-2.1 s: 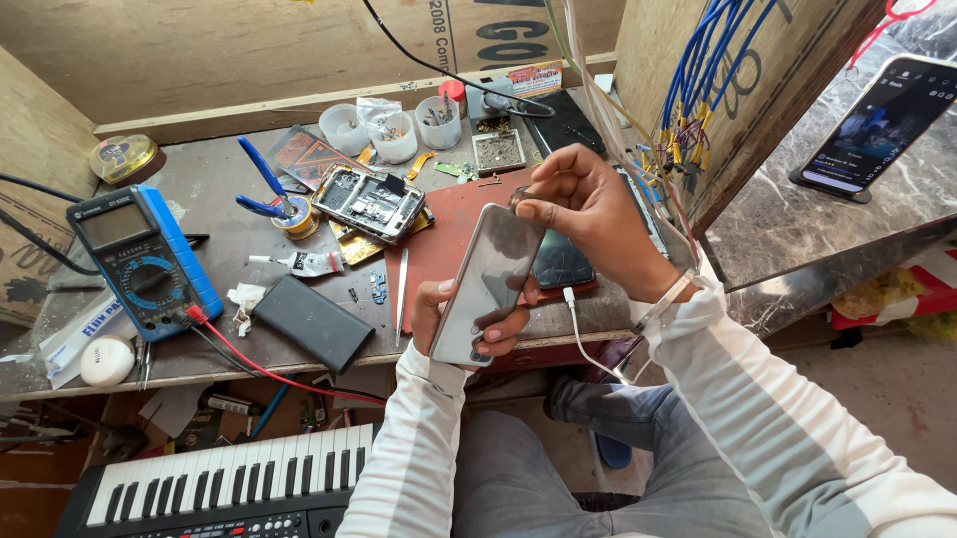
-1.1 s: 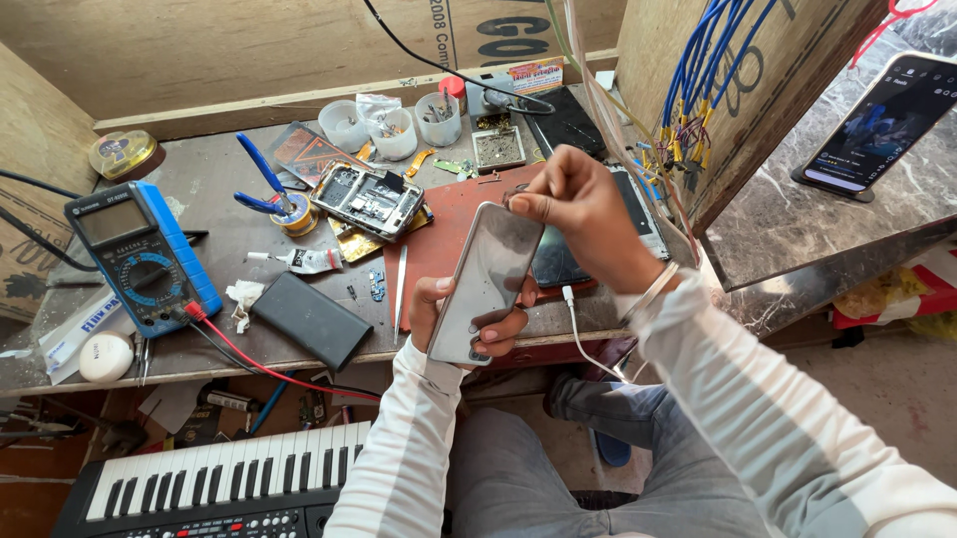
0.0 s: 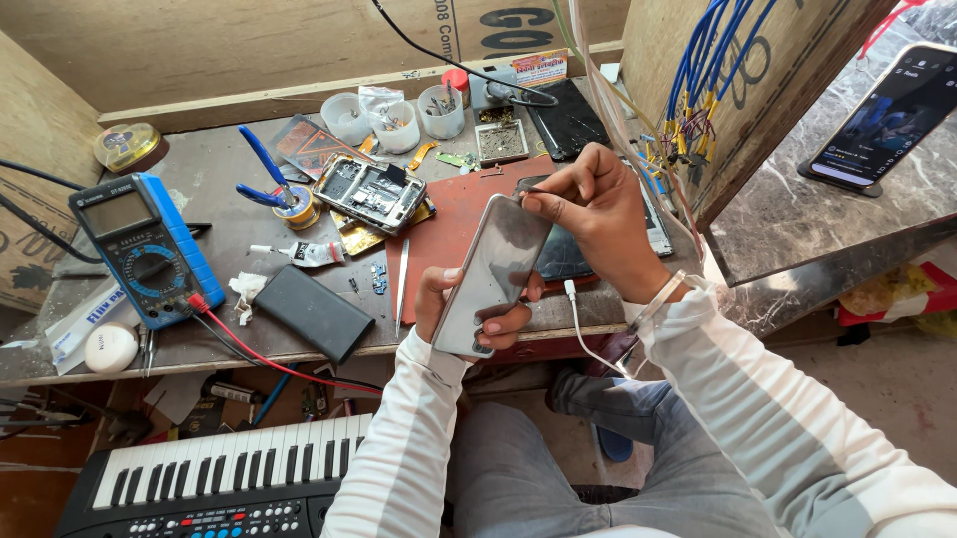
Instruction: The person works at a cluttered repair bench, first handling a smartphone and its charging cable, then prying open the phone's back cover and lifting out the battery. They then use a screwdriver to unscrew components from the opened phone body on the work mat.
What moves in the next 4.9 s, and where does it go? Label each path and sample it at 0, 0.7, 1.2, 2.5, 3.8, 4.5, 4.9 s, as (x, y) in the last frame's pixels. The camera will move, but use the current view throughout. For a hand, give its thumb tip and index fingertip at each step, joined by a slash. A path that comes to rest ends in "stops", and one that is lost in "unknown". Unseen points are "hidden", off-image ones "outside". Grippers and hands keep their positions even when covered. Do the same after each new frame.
right hand: (535, 197)/(583, 192) (526, 194)/(563, 176) (531, 196)/(572, 182) (542, 195)/(558, 171) (533, 194)/(530, 164) (533, 198)/(529, 180) (530, 200)/(529, 183)

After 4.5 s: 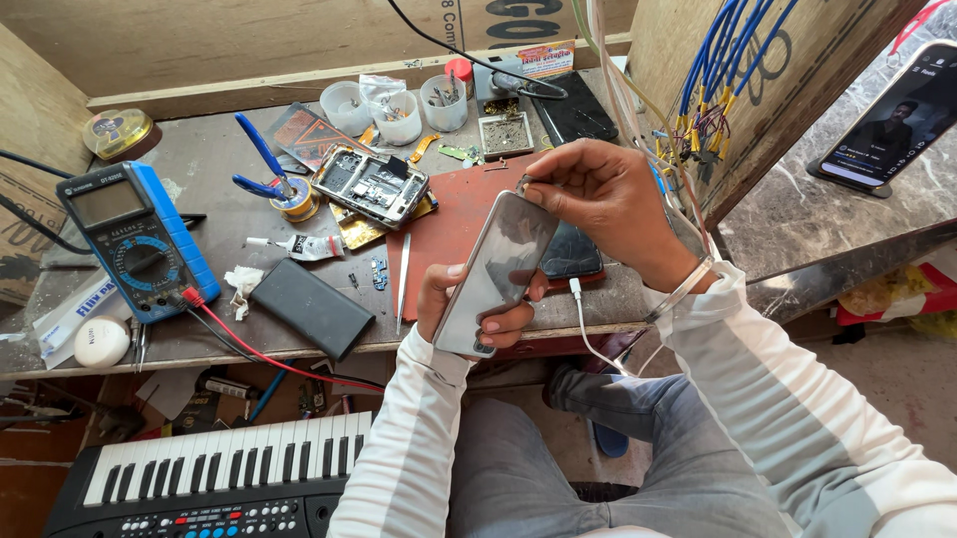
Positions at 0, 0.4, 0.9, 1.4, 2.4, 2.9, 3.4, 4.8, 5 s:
small metal razor blade: (523, 184) (522, 184) (522, 193) (526, 185) (507, 184) (506, 187) (534, 128) (524, 191) (524, 192)
right hand: (538, 193)/(534, 174) (535, 195)/(534, 178) (534, 198)/(537, 187) (534, 193)/(540, 172) (523, 188)/(526, 154) (521, 190)/(553, 164) (536, 147)/(538, 113) (540, 198)/(534, 185) (541, 196)/(535, 185)

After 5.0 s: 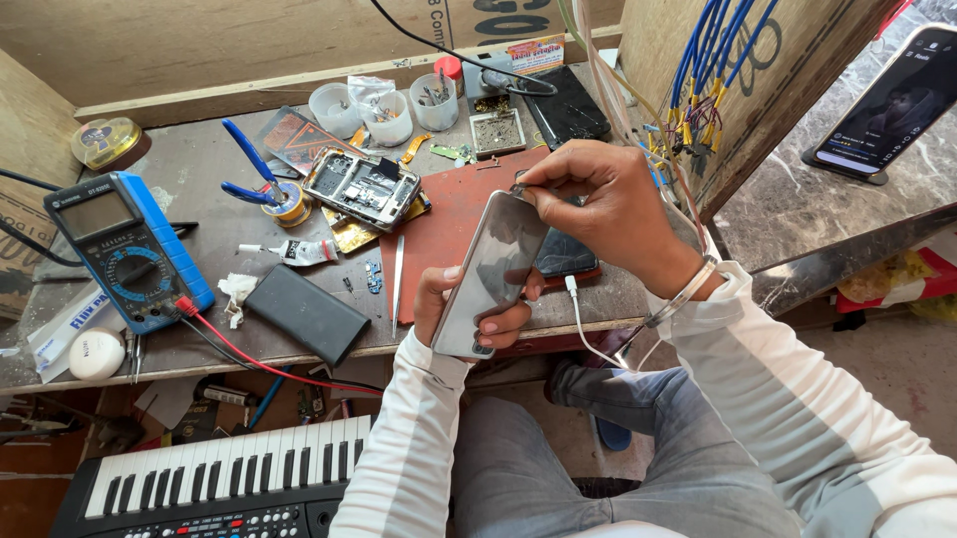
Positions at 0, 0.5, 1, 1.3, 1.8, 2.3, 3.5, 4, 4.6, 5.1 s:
silver smartphone body: (489, 275) (495, 279) (495, 278) (501, 277) (504, 277) (506, 275) (481, 199) (477, 201) (464, 240) (455, 249)
small metal razor blade: (517, 190) (519, 192) (510, 193) hidden hidden hidden (488, 179) hidden hidden hidden
left hand: (451, 266)/(531, 269) (455, 270)/(538, 265) (454, 271)/(537, 268) (465, 271)/(542, 265) (473, 268)/(550, 259) (478, 268)/(547, 252) (480, 193)/(496, 147) (480, 186)/(487, 139) (485, 181)/(500, 144) (459, 201)/(472, 162)
right hand: (534, 193)/(528, 182) (535, 195)/(525, 182) (526, 196)/(520, 184) (531, 197)/(523, 188) (537, 198)/(522, 191) (535, 202)/(521, 191) (509, 174)/(493, 164) (501, 183)/(485, 174) (493, 200)/(488, 192) (478, 212)/(475, 210)

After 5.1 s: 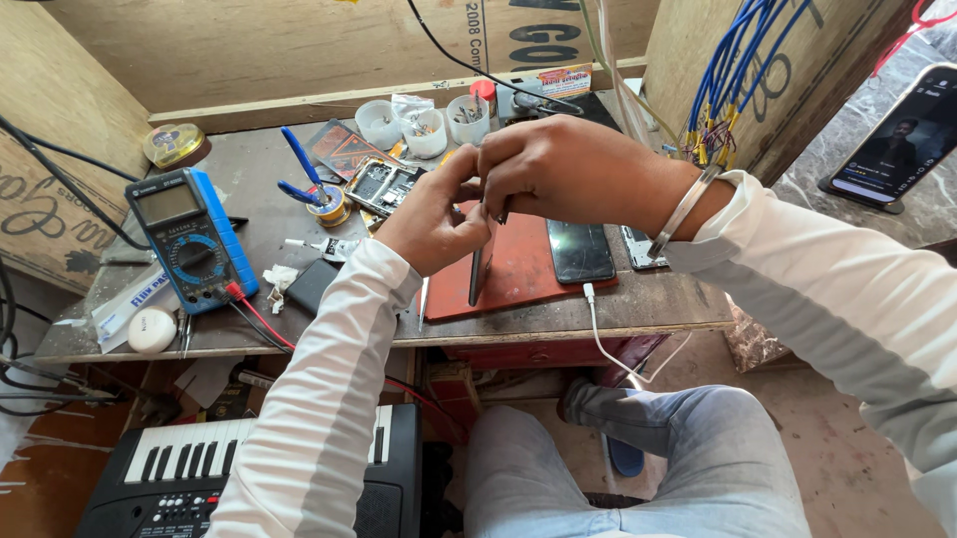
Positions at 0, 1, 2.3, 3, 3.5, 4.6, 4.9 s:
silver smartphone body: (480, 254) (487, 228) (478, 232) (477, 233) (479, 235) (488, 240) (490, 237)
small metal razor blade: hidden (570, 171) (499, 182) (499, 184) (497, 177) (505, 167) (510, 167)
left hand: (487, 209)/(501, 174) (498, 188)/(486, 144) (471, 201)/(484, 187) (487, 207)/(476, 193) (496, 216)/(481, 198) (514, 221)/(499, 206) (522, 219)/(503, 198)
right hand: (504, 218)/(502, 216) (564, 173)/(552, 165) (493, 186)/(493, 177) (497, 185)/(498, 178) (493, 166)/(522, 161) (500, 165)/(511, 144) (507, 168)/(518, 148)

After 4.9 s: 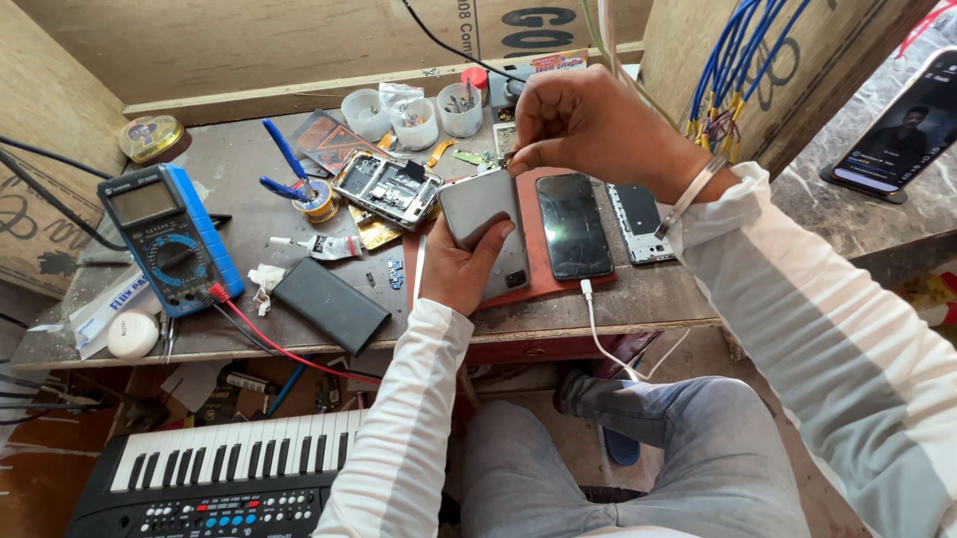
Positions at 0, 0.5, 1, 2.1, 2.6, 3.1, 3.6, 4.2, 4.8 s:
grey phone back cover: (484, 232) (479, 230) (481, 230) (480, 228) (483, 229) (484, 230) (482, 233) (489, 247) (489, 254)
small metal razor blade: (504, 160) (492, 159) (501, 167) (523, 173) (526, 173) (516, 169) (504, 182) (509, 188) hidden
left hand: (517, 213)/(497, 191) (507, 211)/(489, 192) (506, 216)/(491, 197) (509, 213)/(492, 192) (510, 216)/(497, 195) (517, 223)/(500, 205) (516, 223)/(499, 208) (492, 190)/(509, 176) (486, 184)/(519, 171)
right hand: (501, 161)/(512, 140) (491, 170)/(486, 132) (500, 181)/(503, 157) (509, 218)/(517, 196) (516, 205)/(508, 150) (517, 179)/(507, 156) (510, 194)/(513, 171) (507, 204)/(516, 185) (515, 230)/(529, 213)

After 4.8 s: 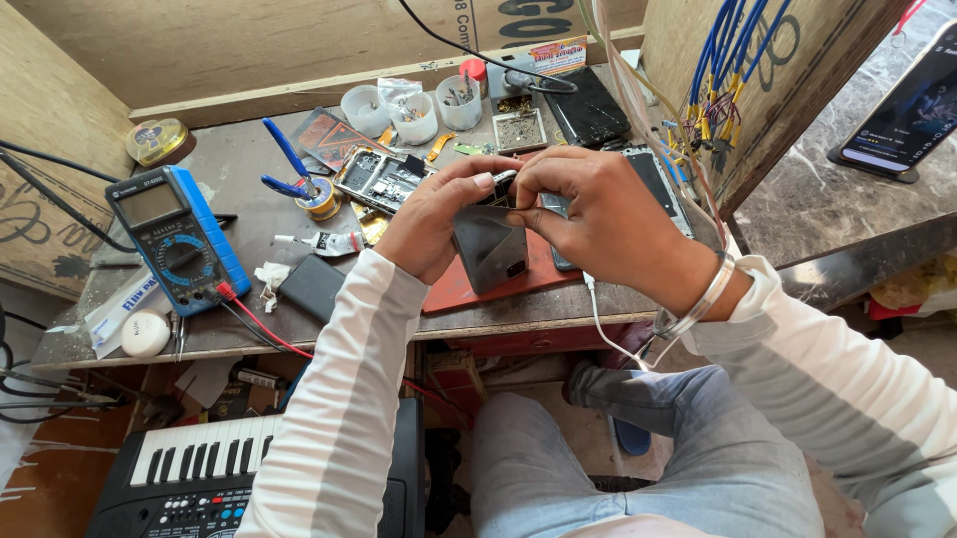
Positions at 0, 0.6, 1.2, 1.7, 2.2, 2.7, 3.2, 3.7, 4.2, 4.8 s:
silver smartphone body: (484, 217) (484, 223) (485, 228) (455, 233) (455, 235) (455, 239) (464, 245) (434, 250) (416, 248) (407, 253)
grey phone back cover: (490, 247) (514, 264) (539, 257) (486, 234) (477, 221) (474, 204) (509, 192) (539, 181) (558, 184) (508, 220)
small metal razor blade: hidden hidden (582, 229) (637, 213) (636, 204) (635, 193) stops
left hand: (485, 176)/(518, 162) (506, 229)/(518, 189) (516, 268)/(520, 197) (477, 220)/(485, 196) (475, 210)/(468, 194) (484, 211)/(466, 187) (466, 225)/(474, 185) (410, 231)/(438, 174) (386, 236)/(415, 169) (337, 222)/(401, 172)
right hand: (516, 222)/(529, 204) (568, 270)/(571, 250) (592, 236)/(598, 224) (629, 227)/(638, 204) (590, 233)/(600, 202) (494, 246)/(503, 246) (529, 188)/(537, 219) (553, 165)/(550, 203) (564, 157)/(561, 191) (550, 217)/(544, 206)

